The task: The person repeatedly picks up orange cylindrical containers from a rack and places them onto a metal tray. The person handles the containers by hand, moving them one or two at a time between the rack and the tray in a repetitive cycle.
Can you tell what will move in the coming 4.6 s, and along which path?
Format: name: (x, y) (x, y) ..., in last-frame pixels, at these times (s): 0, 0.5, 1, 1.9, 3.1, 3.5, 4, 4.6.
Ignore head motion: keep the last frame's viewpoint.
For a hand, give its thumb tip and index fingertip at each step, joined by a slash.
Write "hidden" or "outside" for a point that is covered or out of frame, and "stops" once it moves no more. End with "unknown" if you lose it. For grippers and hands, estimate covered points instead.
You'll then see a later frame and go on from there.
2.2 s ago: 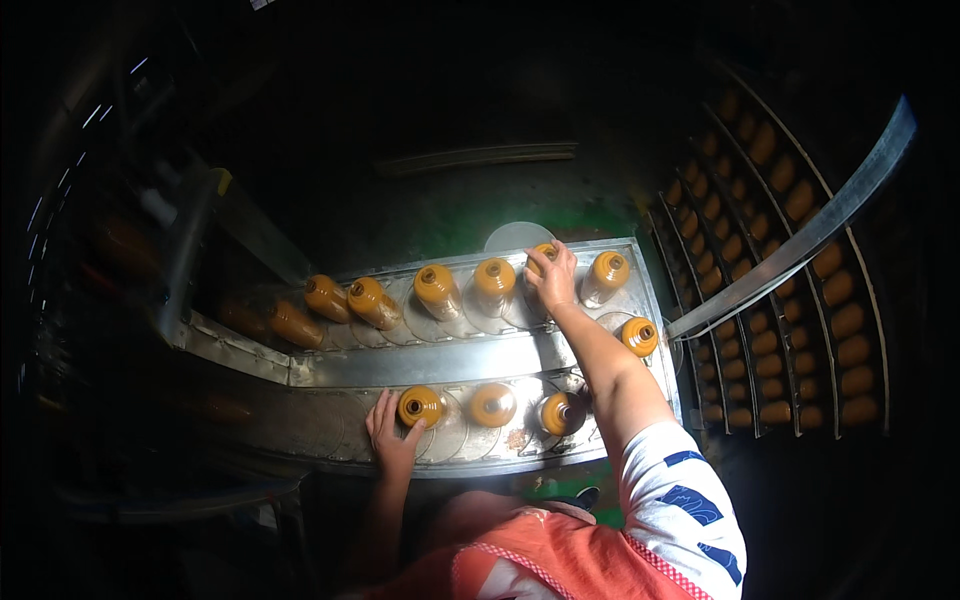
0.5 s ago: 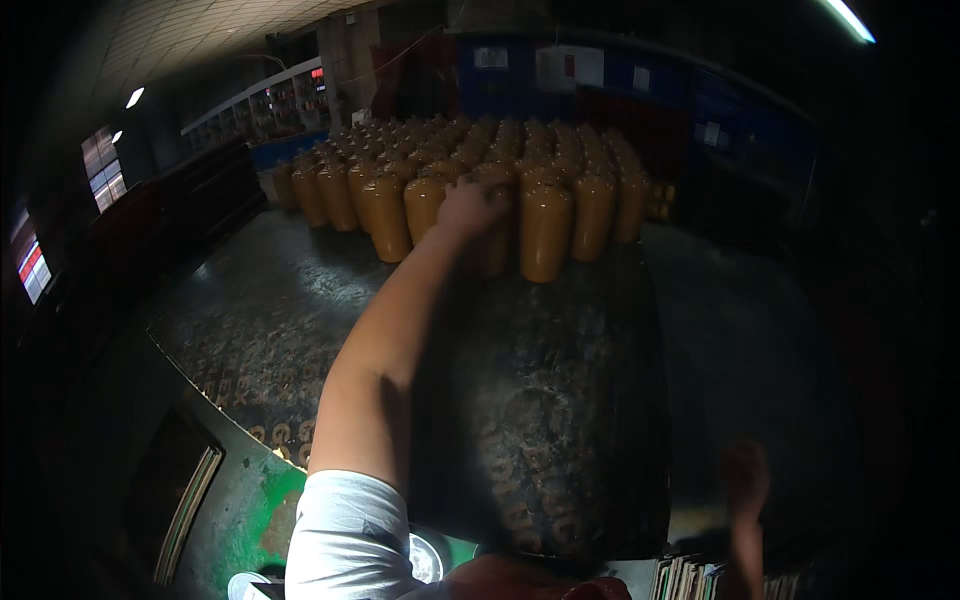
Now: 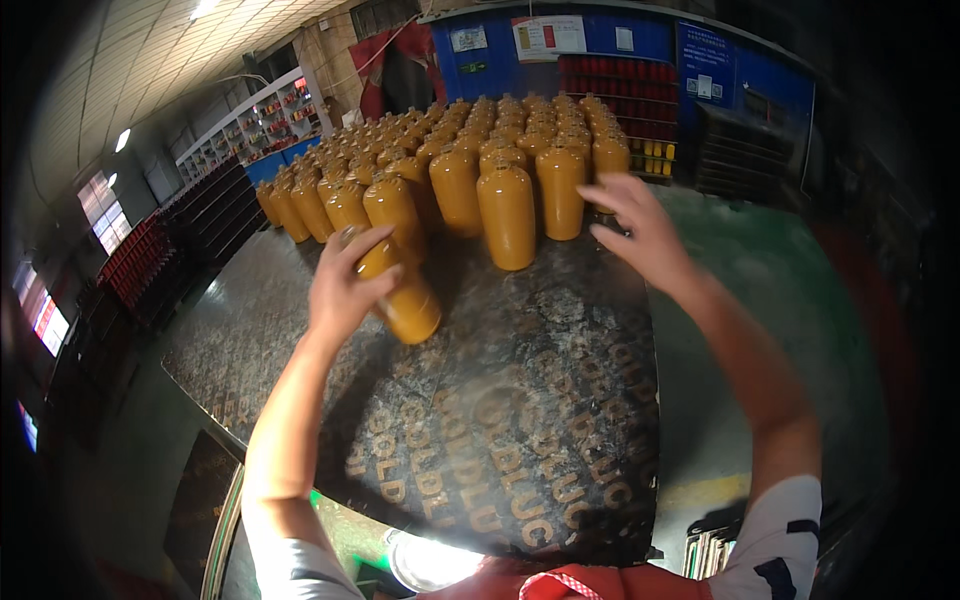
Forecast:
orange bottle: (394, 289) (360, 346) (305, 398) (328, 498) outside outside outside outside
orange bottle: (561, 190) (575, 195) (638, 295) (341, 466) (541, 555) (442, 578) outside outside
left hand: (394, 273)/(385, 230) (374, 345)/(350, 300) (295, 453)/(255, 426) (309, 539)/(324, 525) outside unknown
right hand: (602, 230)/(585, 191) (558, 178)/(556, 149) (698, 274)/(689, 255) (357, 512)/(325, 518) (532, 598)/outside outside outside unknown

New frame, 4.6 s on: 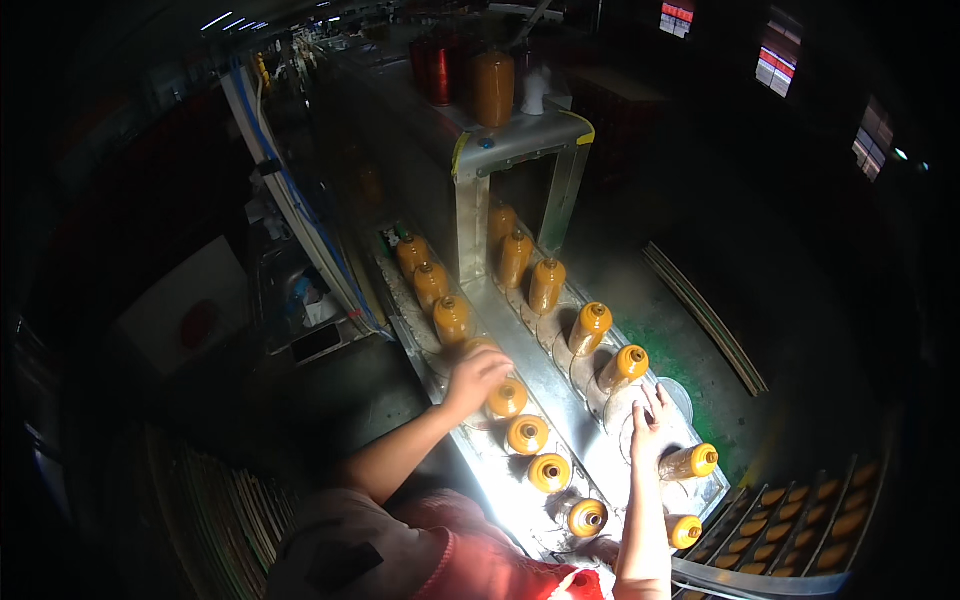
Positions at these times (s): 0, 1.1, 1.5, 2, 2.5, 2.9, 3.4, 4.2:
left hand: (507, 372)/(508, 364) (333, 359)/(331, 331) (328, 362)/(327, 333) (351, 411)/(354, 396) (345, 552)/(362, 559) unknown
right hand: (636, 409)/(644, 390) (446, 434)/(447, 423) (432, 447)/(434, 436) (403, 486)/(415, 478) unknown

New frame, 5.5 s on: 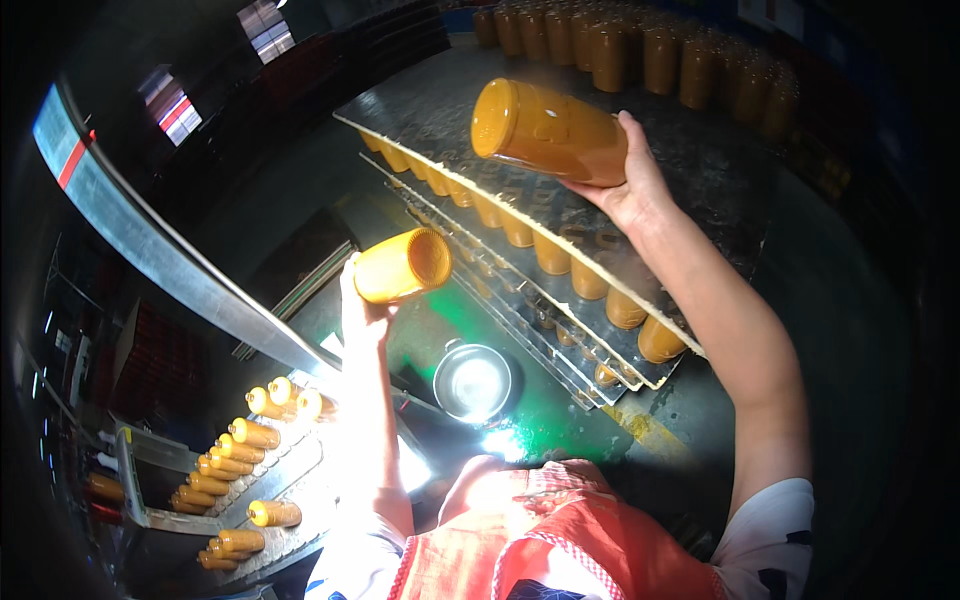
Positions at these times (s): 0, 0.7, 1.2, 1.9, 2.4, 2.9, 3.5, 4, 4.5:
orange bottle: (402, 265) (376, 288) (380, 320) (329, 566) (257, 577) (267, 532) hidden hidden hidden
orange bottle: (547, 132) (413, 237) (472, 289) (452, 495) (336, 447) (318, 414) (318, 414) hidden hidden
orange bottle: (607, 57) hidden hidden hidden hidden hidden hidden (628, 92) (597, 93)
left hand: (347, 259)/(369, 255) (381, 296)/(405, 285) (397, 321)/(422, 312) (313, 554)/(325, 548) (236, 575)/(229, 568) (257, 534)/(250, 528) (458, 289)/(464, 263) (638, 89)/(634, 65) (602, 94)/(607, 75)
right hand: (621, 110)/(600, 128) (449, 244)/(422, 243) (480, 288)/(443, 292) (482, 469)/(468, 467) (343, 455)/(330, 443) (427, 461)/(415, 448) (690, 396)/(687, 391) (766, 396)/(766, 386) (738, 207)/(732, 180)

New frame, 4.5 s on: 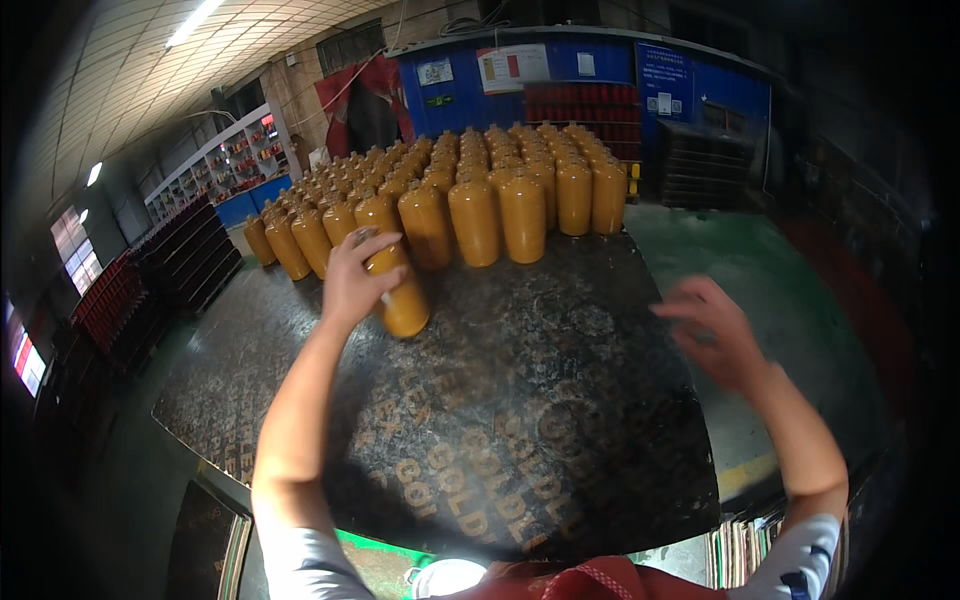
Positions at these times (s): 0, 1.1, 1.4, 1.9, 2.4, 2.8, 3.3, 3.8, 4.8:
orange bottle: (393, 285) (374, 410) (384, 554) (345, 585) (345, 590) outside outside hidden hidden
orange bottle: (522, 217) (584, 267) (628, 350) (363, 560) (363, 548) (423, 569) outside outside hidden
left hand: (399, 272)/(393, 236) (387, 410)/(360, 375) (348, 575)/(285, 546) outside/(340, 587) (346, 599)/(355, 576) outside/(378, 589) outside unknown
right hand: (678, 339)/(659, 313) (601, 242)/(604, 212) (671, 298)/(654, 264) (454, 538)/(409, 526) (404, 546)/(368, 559) (439, 561)/(404, 582) outside outside unknown

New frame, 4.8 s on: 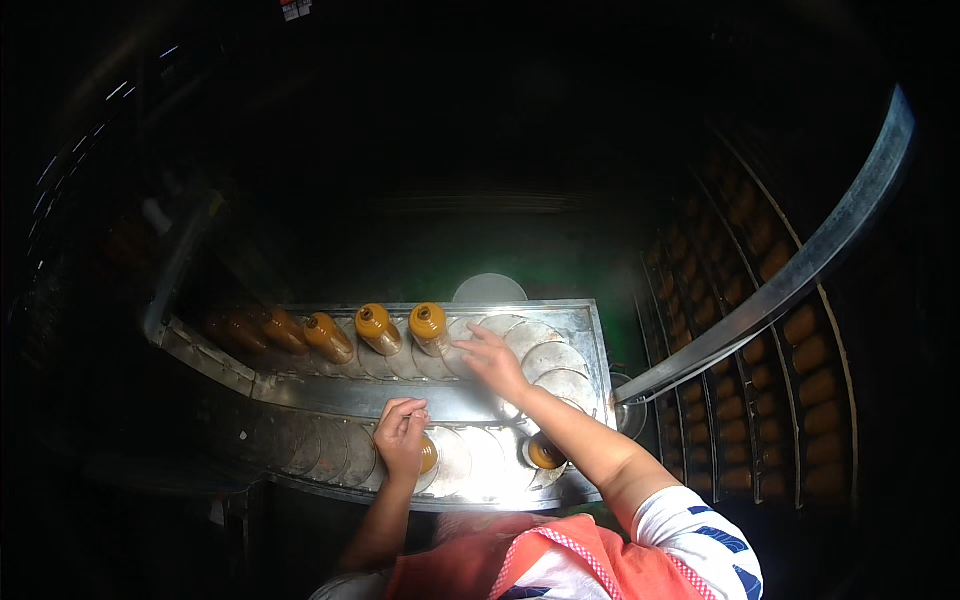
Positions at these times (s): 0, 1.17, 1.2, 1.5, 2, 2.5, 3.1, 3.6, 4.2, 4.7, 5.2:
orange bottle: hidden (892, 243) (892, 243) (892, 243) (853, 220) (857, 223) (857, 215) stops
orange bottle: hidden (896, 244) (896, 244) (896, 244) (896, 244) (896, 244) (896, 244) (896, 244) (877, 250) (873, 239) (854, 232)
left hand: (420, 413)/(423, 404) (842, 348)/(848, 344) (842, 350)/(849, 346) (854, 294)/(860, 284) (857, 207)/(862, 195) (858, 210)/(857, 192) (842, 181)/(839, 179) (847, 187)/(851, 175) (886, 256)/(885, 245) (857, 210)/(857, 201) (840, 202)/(840, 191)
right hand: (466, 361)/(456, 343) (903, 360)/(912, 344) (908, 342)/(916, 326) (904, 298)/(908, 298) (907, 310)/(908, 299) (906, 308)/(909, 305) (910, 290)/(913, 289) (896, 281)/(902, 272) (896, 280)/(898, 288) stops

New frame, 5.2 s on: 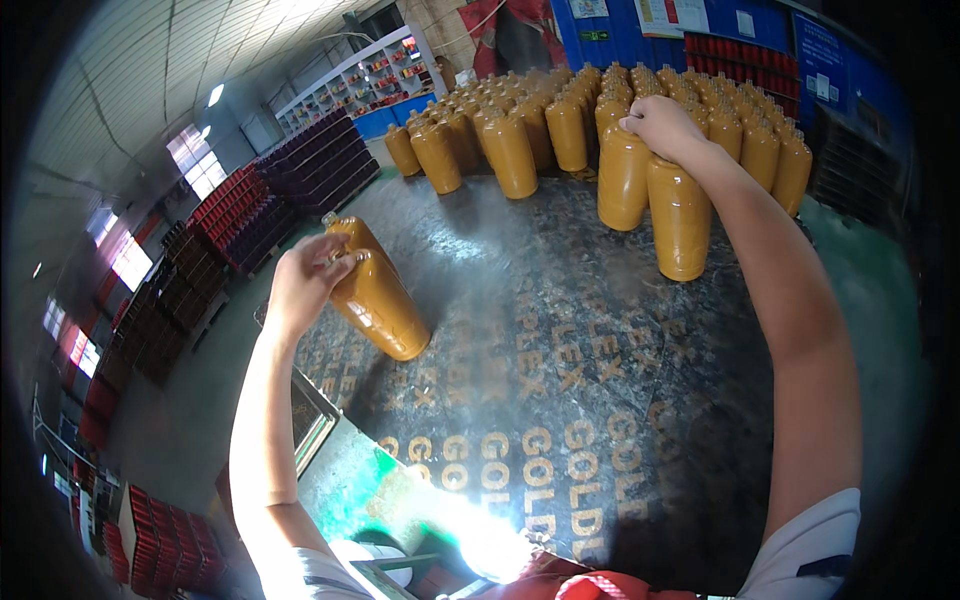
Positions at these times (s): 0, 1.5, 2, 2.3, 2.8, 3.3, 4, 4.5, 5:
orange bottle: (679, 214) (679, 214) (679, 214) (679, 214) (747, 308) (759, 312) (461, 528) (453, 505) (471, 515)
orange bottle: (378, 304) hidden hidden (369, 310) (385, 307) (346, 430) (420, 529) (404, 537) (409, 542)
orange bottle: (622, 175) (674, 275) (645, 350) stops
orange bottle: (510, 153) (484, 270) (479, 372) (473, 368) (473, 368) (473, 368) hidden hidden hidden
left hand: (348, 261)/(343, 236) (447, 197)/(433, 199) (439, 304)/(423, 287) (319, 277)/(284, 253) (401, 291)/(374, 241) (335, 406)/(284, 369) (398, 537)/(424, 524) (400, 540)/(424, 531) (403, 548)/(431, 534)
right hand: (622, 123)/(635, 128) (672, 210)/(684, 210) (646, 285)/(653, 253) (691, 214)/(692, 203) (759, 321)/(740, 269) (781, 315)/(788, 245) (534, 574)/(479, 556) (472, 524)/(437, 530) (482, 539)/(442, 546)

